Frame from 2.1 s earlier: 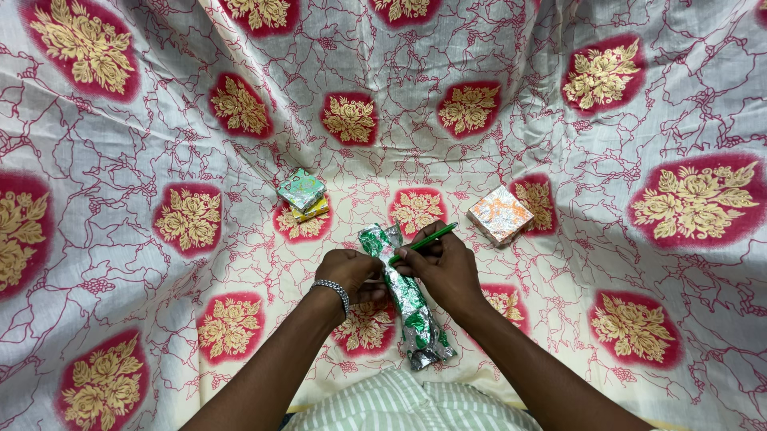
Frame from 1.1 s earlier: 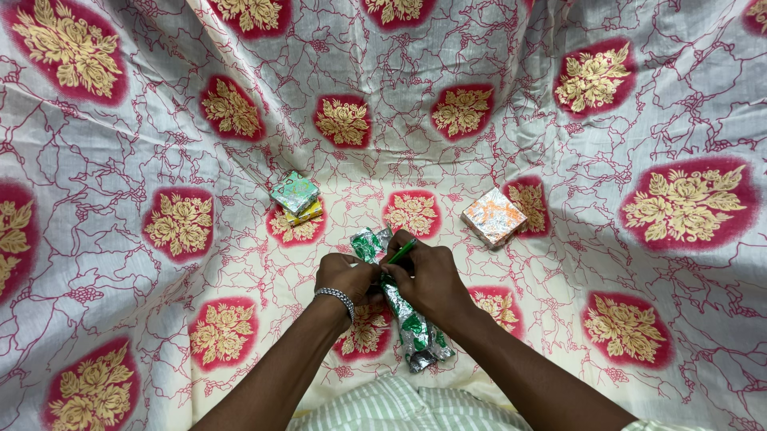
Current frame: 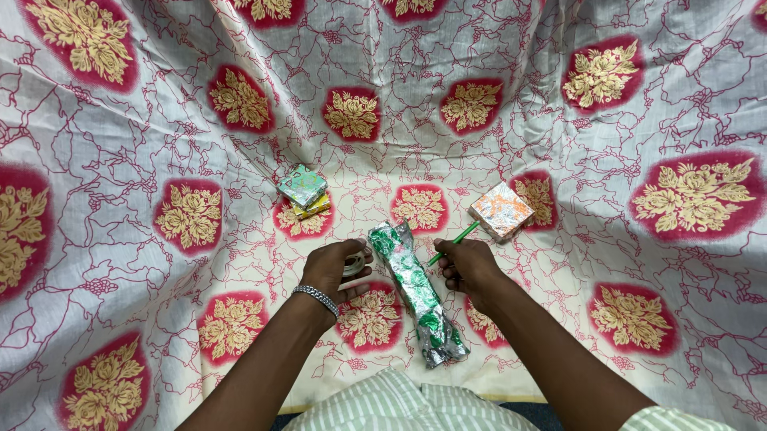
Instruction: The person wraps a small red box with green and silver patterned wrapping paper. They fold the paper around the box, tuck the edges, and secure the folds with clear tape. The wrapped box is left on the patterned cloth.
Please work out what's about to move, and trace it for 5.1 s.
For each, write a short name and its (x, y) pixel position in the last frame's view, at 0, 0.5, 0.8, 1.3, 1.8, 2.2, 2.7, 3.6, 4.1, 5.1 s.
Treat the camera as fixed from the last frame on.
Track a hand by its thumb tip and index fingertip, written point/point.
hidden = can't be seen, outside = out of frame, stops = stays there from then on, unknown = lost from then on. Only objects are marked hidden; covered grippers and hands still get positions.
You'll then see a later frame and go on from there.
box in green and silver wrapping paper: (416, 291) (416, 291) (416, 291) (411, 293) (423, 238) (372, 237) (390, 204) (419, 140) hidden hidden
thin green pen-shaped cutter: (454, 242) (433, 256) stops
roll of clear tape: (354, 263) (405, 240) hidden hidden hidden hidden hidden hidden (440, 267) (440, 267)
left hand: (359, 242)/(364, 250) (424, 243)/(400, 219) (435, 237)/(395, 208) (408, 271)/(382, 275) (389, 204)/(387, 212) (374, 201)/(377, 203) (387, 251)/(383, 266) (347, 194)/(346, 181) (349, 175)/(344, 87) (356, 175)/(354, 154)
right hand: (439, 241)/(444, 256) (414, 266)/(414, 233) (434, 260)/(435, 239) (436, 260)/(464, 239) (417, 217)/(413, 216) (405, 204)/(402, 209) (434, 176)/(424, 186) (463, 167)/(447, 162) (393, 183)/(417, 132) (392, 189)/(416, 133)

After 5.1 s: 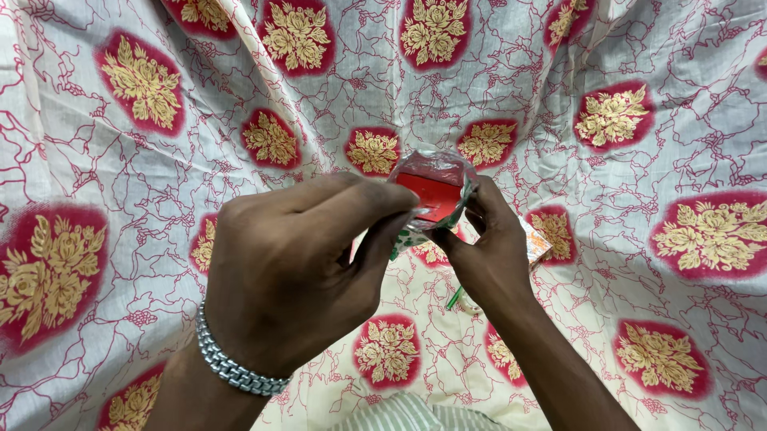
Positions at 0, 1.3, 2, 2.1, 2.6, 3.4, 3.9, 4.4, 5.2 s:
box in green and silver wrapping paper: (428, 204) (379, 222) (420, 200) (418, 202) (429, 217) (417, 205) (396, 209) (387, 217) (390, 230)
left hand: (401, 222)/(400, 206) (367, 212)/(375, 208) (385, 249)/(354, 130) (386, 245)/(381, 190) (429, 230)/(421, 129) (401, 184)/(392, 185) (363, 196)/(342, 188) (352, 199)/(343, 202) (299, 158)/(291, 183)
right hand: (421, 228)/(443, 177) (436, 218)/(433, 170) (413, 244)/(424, 199) (411, 248)/(419, 211) (416, 253)/(426, 205) (422, 234)/(431, 189) (413, 234)/(427, 188) (407, 242)/(438, 180) (405, 259)/(403, 216)

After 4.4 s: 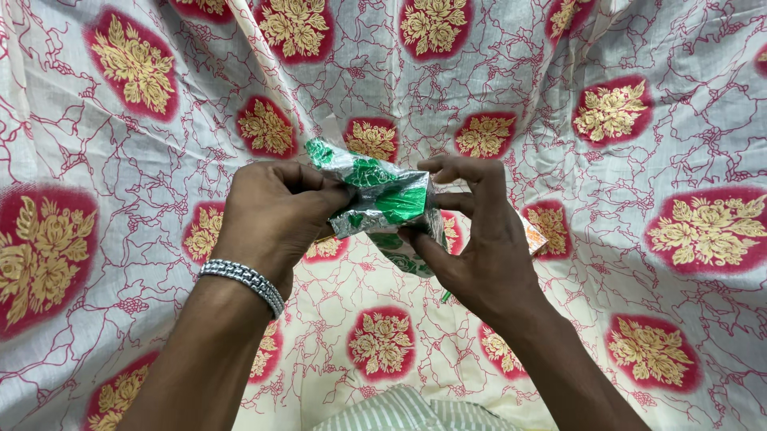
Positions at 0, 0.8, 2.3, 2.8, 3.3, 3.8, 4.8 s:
box in green and silver wrapping paper: (386, 206) (388, 219) (382, 234) (385, 234) (387, 242) (396, 207) (403, 196)
left hand: (350, 186)/(342, 190) (299, 142)/(290, 168) (348, 151)/(357, 80) (352, 166)/(363, 135) (393, 199)/(389, 189) (370, 244)/(340, 184) (372, 228)/(355, 165)
right hand: (405, 232)/(438, 169) (403, 249)/(401, 205) (400, 277)/(372, 220) (399, 272)/(381, 217) (397, 272)/(386, 232) (405, 252)/(399, 214) (409, 242)/(420, 167)

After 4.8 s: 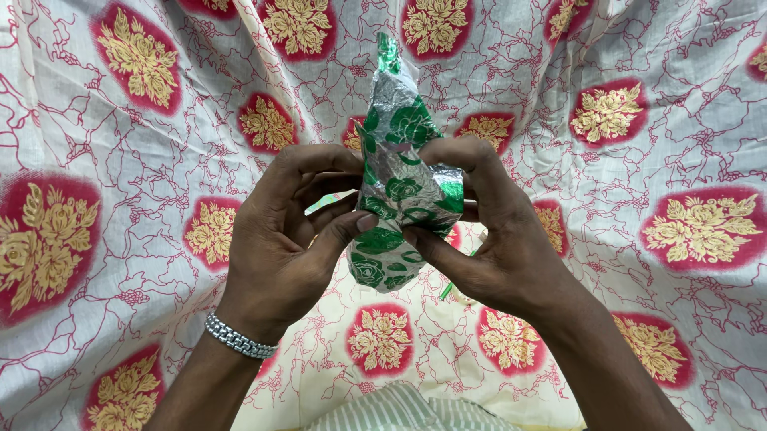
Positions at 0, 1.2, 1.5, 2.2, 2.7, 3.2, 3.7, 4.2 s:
box in green and silver wrapping paper: (399, 192) (398, 188) (406, 186) (413, 181) (414, 181) (410, 180) (401, 189) (406, 179)
left hand: (369, 224)/(351, 161) (367, 221)/(355, 155) (377, 222)/(371, 156) (381, 219)/(386, 156) (378, 219)/(389, 159) (380, 215)/(384, 151) (389, 217)/(391, 156) (381, 214)/(399, 175)
right hand: (405, 237)/(416, 162) (412, 238)/(391, 177) (414, 233)/(397, 167) (423, 236)/(413, 156) (423, 229)/(448, 130) (421, 228)/(432, 157) (411, 235)/(423, 168) (448, 165)/(447, 171)

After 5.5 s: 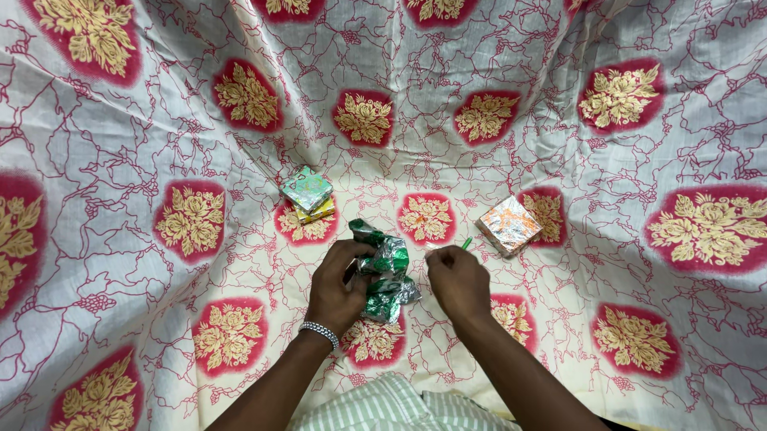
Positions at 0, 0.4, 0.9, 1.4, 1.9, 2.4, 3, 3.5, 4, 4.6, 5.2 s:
right hand: (425, 258)/(426, 265) (389, 258)/(396, 274) (398, 298)/(382, 254) (384, 269)/(389, 249) (390, 276)/(391, 263) (411, 238)/(415, 226) (402, 256)/(400, 254) (400, 255)/(396, 255) (396, 258)/(397, 257) (392, 259)/(399, 255) (390, 294)/(392, 247)

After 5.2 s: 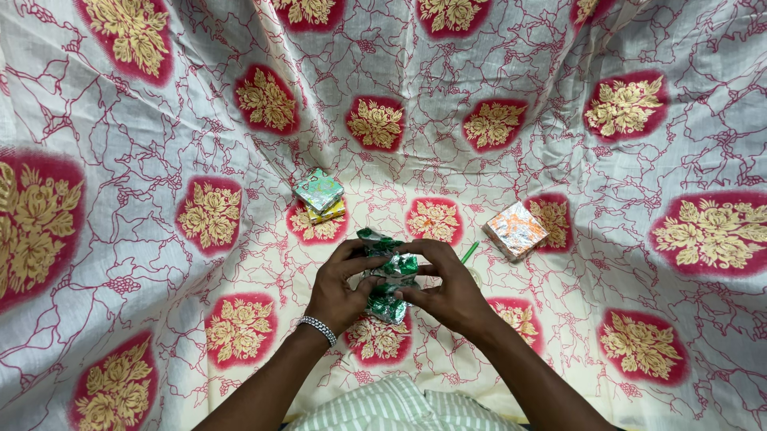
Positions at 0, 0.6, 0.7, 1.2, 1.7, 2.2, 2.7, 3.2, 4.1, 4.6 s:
left hand: (375, 282)/(387, 258) (379, 284)/(383, 261) (381, 284)/(384, 259) (382, 268)/(361, 246) (375, 265)/(380, 254) (380, 258)/(386, 247) (380, 268)/(388, 253) (388, 286)/(389, 261) (377, 266)/(390, 245) (365, 254)/(378, 245)
right hand: (400, 293)/(404, 249) (400, 266)/(404, 263) (399, 266)/(402, 262) (397, 267)/(416, 247) (396, 265)/(395, 253) (405, 266)/(399, 251) stops

